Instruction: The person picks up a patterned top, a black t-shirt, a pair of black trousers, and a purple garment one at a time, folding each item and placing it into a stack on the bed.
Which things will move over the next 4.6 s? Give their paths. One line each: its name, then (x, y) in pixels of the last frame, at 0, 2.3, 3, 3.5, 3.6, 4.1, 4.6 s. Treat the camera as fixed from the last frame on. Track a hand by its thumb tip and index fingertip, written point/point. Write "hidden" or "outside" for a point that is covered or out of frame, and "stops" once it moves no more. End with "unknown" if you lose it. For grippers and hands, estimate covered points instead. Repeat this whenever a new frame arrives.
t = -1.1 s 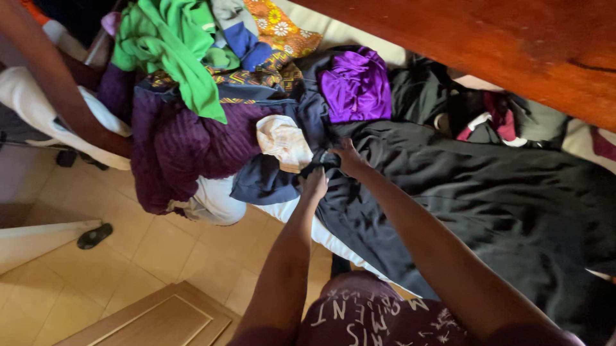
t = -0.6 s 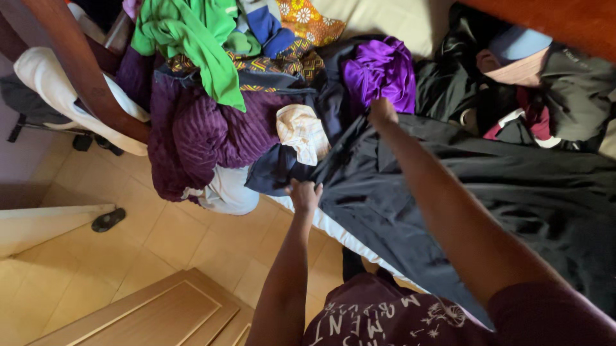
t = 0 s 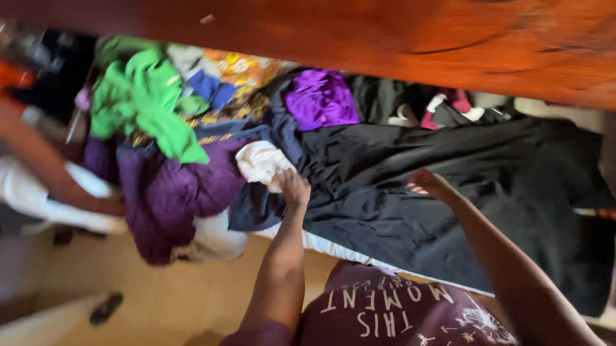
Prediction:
black trousers: (452, 192) (474, 196) (486, 229) (491, 238) (488, 235) (477, 232) (462, 224)
left hand: (303, 175)/(293, 167) (303, 117)/(307, 110) (312, 208)/(320, 202) (335, 180)/(320, 170) (332, 178)/(314, 166) (320, 163)/(303, 164) (333, 197)/(339, 198)
right hand: (396, 169)/(388, 167) outside outside (611, 319)/(614, 329) outside (585, 312)/(606, 306) (598, 285)/outside

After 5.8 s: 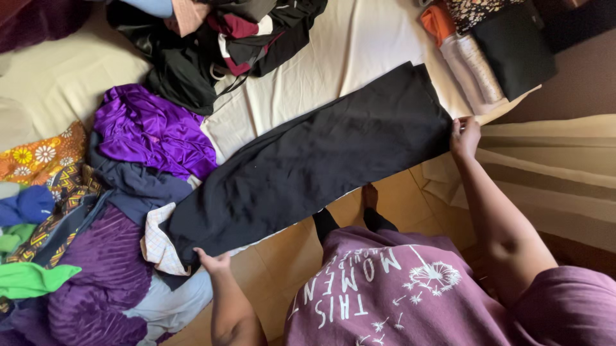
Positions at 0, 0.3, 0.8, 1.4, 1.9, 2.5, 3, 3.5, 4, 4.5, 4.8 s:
black trousers: (313, 159) (314, 154) (323, 148) (310, 155) (313, 150) (315, 152) (311, 158) (306, 163) (283, 177) stops
left hand: (187, 242)/(203, 226) (228, 222)/(241, 214) (261, 201)/(269, 188) (339, 167)/(344, 161) (373, 156)/(384, 155) (260, 140)/(251, 126) (276, 164)/(266, 159) (398, 124)/(397, 97) (321, 115)/(339, 108) (336, 125)/(347, 124) (333, 127)/(323, 127)
right hand: (454, 113)/(459, 117) (433, 127)/(460, 125) (453, 103)/(461, 108) (412, 77)/(428, 75) (408, 53)/(414, 47) (398, 61)/(394, 52) (408, 82)/(410, 79) (407, 74)/(426, 57) (337, 129)/(342, 119) (369, 185)/(360, 164) (366, 206)/(344, 190)

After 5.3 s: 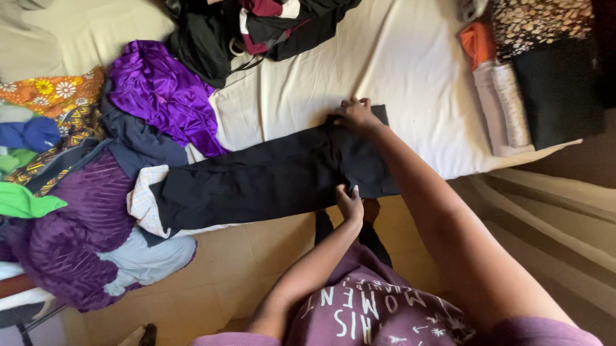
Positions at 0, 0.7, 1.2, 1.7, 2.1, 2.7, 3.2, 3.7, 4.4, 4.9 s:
black trousers: (279, 175) (281, 181) (295, 167) (290, 168) (289, 171) (297, 176) (318, 172) (281, 175) (286, 172) (290, 173)
left hand: (355, 183)/(344, 182) (390, 200)/(373, 163) (402, 178)/(403, 158) (332, 188)/(352, 172) (353, 185)/(362, 181) (370, 167)/(356, 148) (314, 138)/(309, 132) (262, 152)/(294, 143) (328, 168)/(317, 153) (252, 189)/(276, 173)
right hand: (337, 123)/(332, 112) (376, 101)/(393, 106) (400, 112)/(420, 103) (344, 107)/(352, 105) (348, 127)/(350, 117) (375, 155)/(378, 149) (393, 145)/(399, 139) (298, 174)/(308, 155) (325, 169)/(330, 154) (282, 212)/(279, 184)

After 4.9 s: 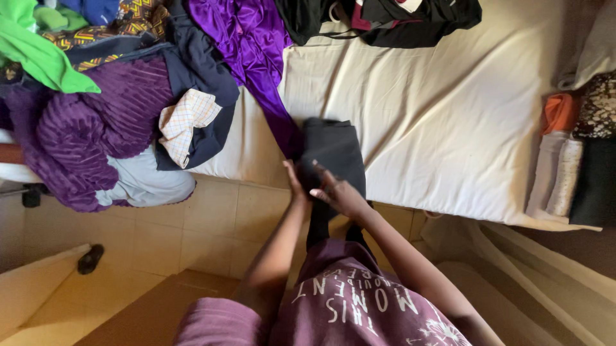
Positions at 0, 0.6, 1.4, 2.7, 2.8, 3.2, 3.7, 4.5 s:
black trousers: (332, 159) (336, 184) outside (543, 20) stops
purple satin slip dress: (245, 48) (245, 48) (245, 48) (245, 48) (245, 48) (245, 48) (263, 45) (365, 131)
left hand: (283, 160)/(309, 154) (321, 180)/(324, 178) outside (416, 159)/(438, 147) (387, 190)/(412, 184) (338, 153)/(336, 161) (311, 126)/(317, 123) (371, 151)/(405, 150)
right hand: (316, 194)/(320, 166) (354, 193)/(354, 174) (600, 41)/(608, 39) (458, 161)/(467, 134) (439, 188)/(448, 162) (368, 194)/(367, 170) (314, 101)/(323, 87) (430, 144)/(413, 132)

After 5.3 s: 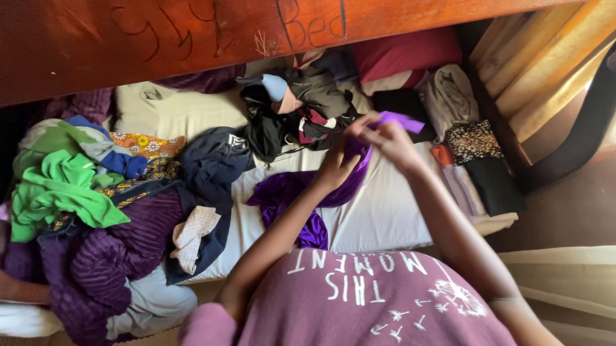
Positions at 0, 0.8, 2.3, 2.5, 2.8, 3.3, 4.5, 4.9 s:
purple satin slip dress: (322, 187) (317, 162) (345, 195) (335, 209) (344, 190) (315, 209) (377, 139) (382, 185)
left hand: (362, 155)/(355, 134) (290, 134)/(314, 129) (264, 167)/(261, 167) (258, 206)/(259, 190) (290, 187)/(298, 179) (311, 208)/(320, 205) (251, 69)/(260, 70) (245, 179)/(245, 171)
right hand: (362, 128)/(357, 128) (367, 149)/(364, 134) unknown

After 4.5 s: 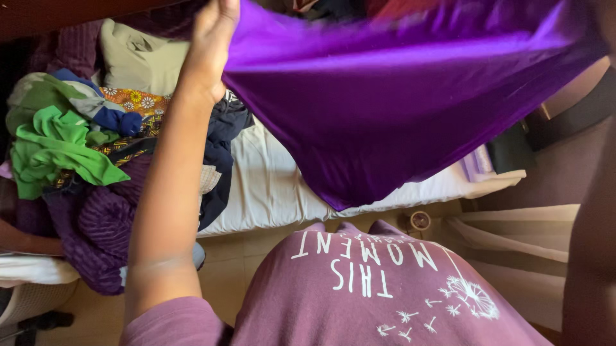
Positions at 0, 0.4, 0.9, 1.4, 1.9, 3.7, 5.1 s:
purple satin slip dress: (385, 101) (390, 151) (354, 139) (386, 58) (357, 157) (358, 60) (334, 162)
left hand: (243, 14)/(255, 16) (243, 147)/(242, 139) (228, 71)/(226, 69) (184, 63)/(173, 57) (270, 211)/(279, 210) (146, 67)/(146, 57) (267, 195)/(274, 193)
right hand: outside/(526, 2) (491, 102)/(493, 112) (480, 33)/(478, 44) (536, 21)/(543, 36) (432, 228)/(438, 233) unknown

